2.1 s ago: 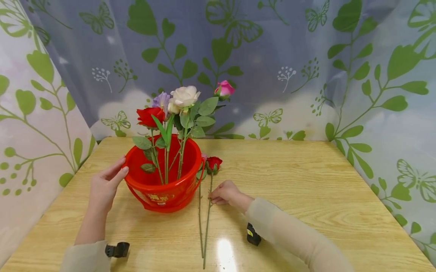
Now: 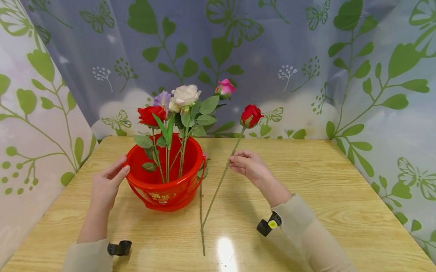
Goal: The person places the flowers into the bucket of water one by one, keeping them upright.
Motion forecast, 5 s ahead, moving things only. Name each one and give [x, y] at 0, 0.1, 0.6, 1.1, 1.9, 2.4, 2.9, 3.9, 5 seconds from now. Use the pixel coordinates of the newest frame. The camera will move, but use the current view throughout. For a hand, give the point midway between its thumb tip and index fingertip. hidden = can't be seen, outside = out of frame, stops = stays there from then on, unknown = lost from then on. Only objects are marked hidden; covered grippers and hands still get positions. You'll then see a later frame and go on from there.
red rose with long stem: [228, 167] [228, 164] [227, 146] [224, 121] [212, 128] [205, 143] [202, 148] [192, 153] [192, 153]
right hand: [231, 156] [232, 153] [229, 135] [228, 112] [221, 118] [210, 136] [207, 143] [211, 156] [203, 192]

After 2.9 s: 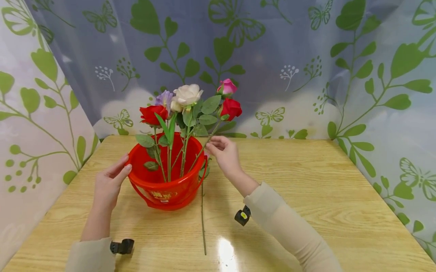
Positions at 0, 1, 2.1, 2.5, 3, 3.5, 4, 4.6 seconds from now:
red rose with long stem: [204, 147] [194, 153] stops
light pink rose with long stem: [202, 196] [202, 196] [202, 196] [200, 196] [200, 197] [200, 197] [204, 194] [214, 187]
right hand: [208, 142] [213, 155] [204, 191] [202, 193] [200, 194] [200, 194] [205, 189] [214, 180]

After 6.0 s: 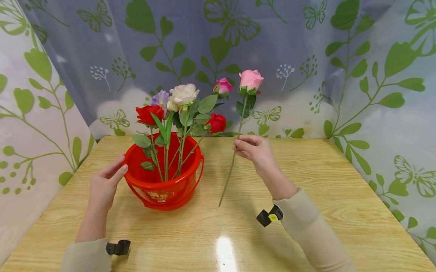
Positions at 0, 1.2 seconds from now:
light pink rose with long stem: [236, 143] [183, 138]
right hand: [234, 139] [185, 133]

